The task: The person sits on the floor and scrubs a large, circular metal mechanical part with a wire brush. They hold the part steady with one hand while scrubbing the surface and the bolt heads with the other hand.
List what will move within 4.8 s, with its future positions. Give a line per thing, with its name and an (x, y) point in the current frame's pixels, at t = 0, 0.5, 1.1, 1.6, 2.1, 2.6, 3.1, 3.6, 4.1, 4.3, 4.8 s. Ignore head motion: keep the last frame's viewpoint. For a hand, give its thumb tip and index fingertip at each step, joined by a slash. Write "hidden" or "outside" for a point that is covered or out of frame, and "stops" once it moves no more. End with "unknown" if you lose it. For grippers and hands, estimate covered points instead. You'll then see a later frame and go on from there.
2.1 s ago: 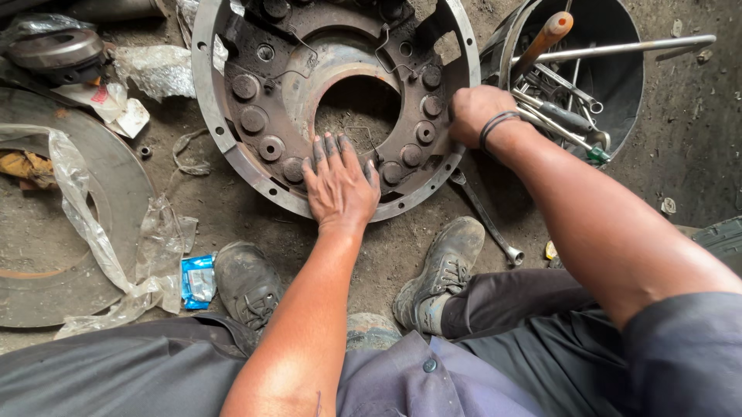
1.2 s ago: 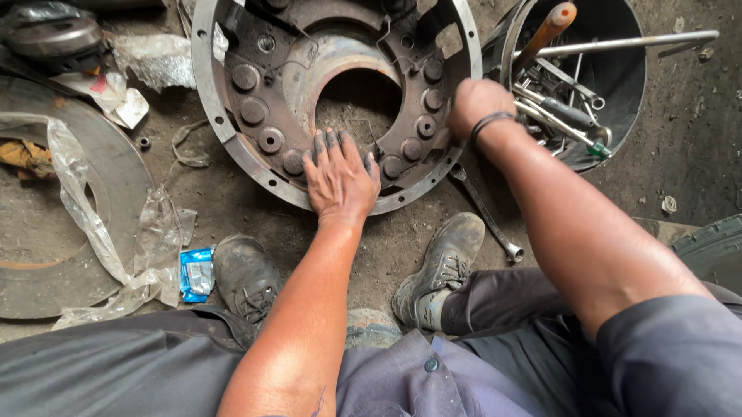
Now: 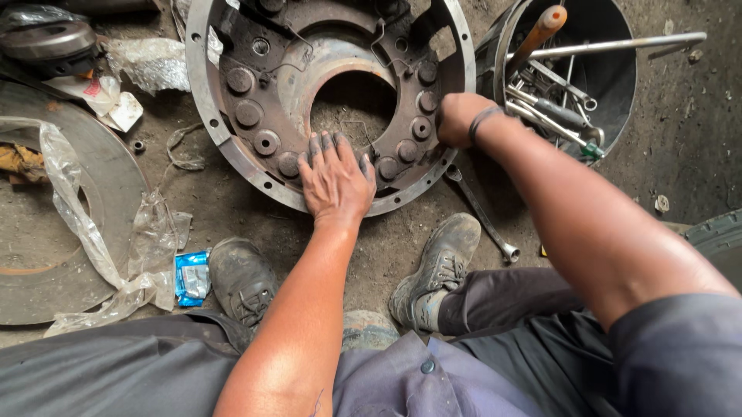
small metal scrubbing tool: hidden hidden hidden hidden (450, 104) (447, 126) (437, 142) (448, 114) (446, 112) hidden hidden
right hand: (449, 130)/(460, 122) (444, 121)/(449, 114) (443, 127)/(452, 118) (455, 122)/(460, 116) (460, 121)/(464, 120) (457, 139)/(455, 134) (448, 151)/(443, 148) (460, 136)/(451, 129) (459, 127)/(459, 121) (447, 131)/(457, 124) (444, 126)/(453, 120)

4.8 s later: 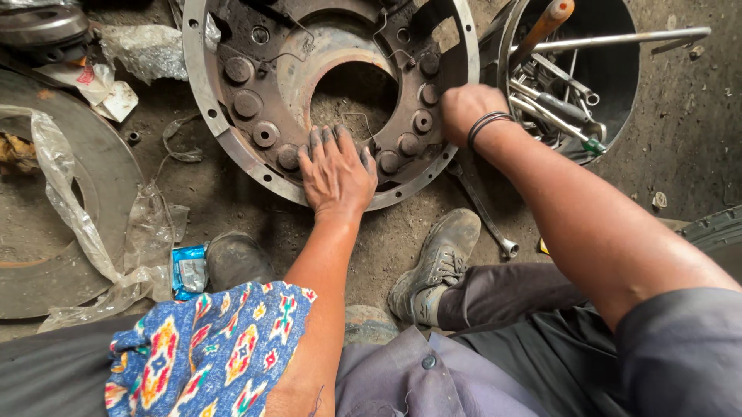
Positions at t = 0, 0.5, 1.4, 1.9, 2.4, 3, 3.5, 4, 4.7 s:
small metal scrubbing tool: hidden hidden hidden hidden hidden (433, 116) (443, 117) (454, 118) (445, 146)
left hand: (364, 150)/(336, 125) (363, 150)/(334, 124) (363, 148)/(335, 125) (362, 147)/(335, 124) (363, 148)/(334, 123) (361, 146)/(333, 121) (362, 145)/(332, 120) (362, 146)/(333, 121) (406, 168)/(388, 151)
right hand: (447, 123)/(456, 117) (453, 119)/(462, 115) (445, 114)/(460, 106) (447, 117)/(454, 113) (442, 120)/(447, 117) (443, 131)/(444, 120) (459, 127)/(445, 114) (455, 133)/(449, 119) (452, 158)/(450, 149)

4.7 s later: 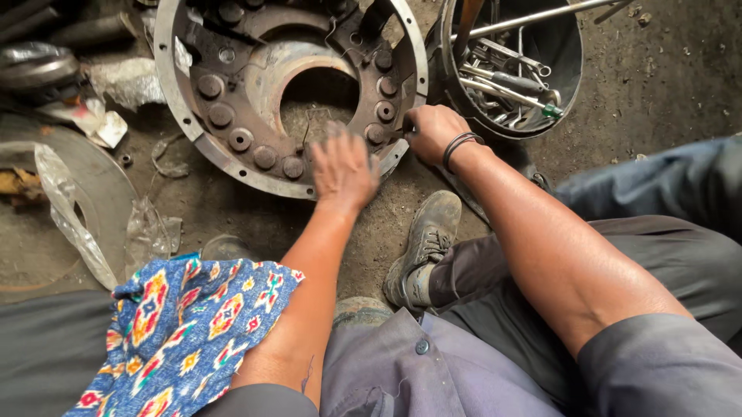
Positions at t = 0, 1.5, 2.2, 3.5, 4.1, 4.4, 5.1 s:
large circular metal clutch housing: (292, 72) (295, 77) (306, 67) (289, 68) (279, 64) stops
small metal scrubbing tool: (402, 129) (412, 95) (411, 126) (393, 130) (391, 111) (388, 116) (381, 128)
left hand: (371, 155)/(352, 142) (238, 166)/(210, 162) (224, 103)/(188, 95) (286, 130)/(236, 100) (322, 143)/(293, 119) stops
right hand: (410, 139)/(408, 132) (406, 109)/(423, 113) (399, 138)/(409, 151) (392, 131)/(423, 141) (412, 115)/(416, 112) (409, 94)/(415, 93) (396, 133)/(399, 128)

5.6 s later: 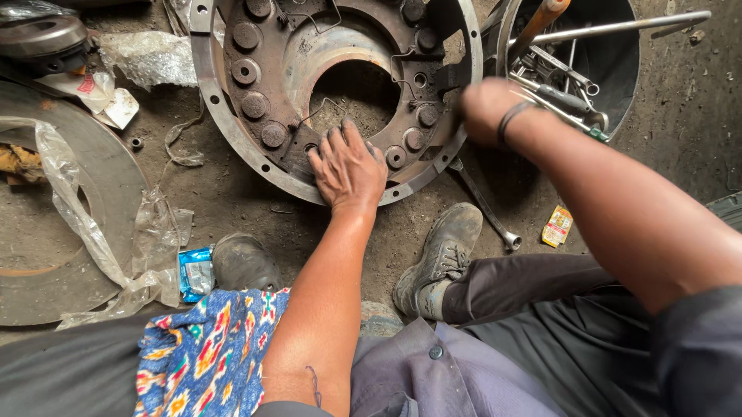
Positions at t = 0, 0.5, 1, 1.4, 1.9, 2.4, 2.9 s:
large circular metal clutch housing: (335, 63) (334, 64) (334, 62) (336, 60) (340, 53) (366, 57) (351, 51)
small metal scrubbing tool: (431, 141) (431, 146) (460, 119) (460, 127) (433, 183) (437, 173) (417, 176)
right hand: (468, 121)/(461, 124) (448, 160)/(450, 152) (469, 148)/(458, 137) (471, 145)/(457, 133) (432, 195)/(434, 189) (441, 184)/(440, 175) (425, 187)/(421, 181)

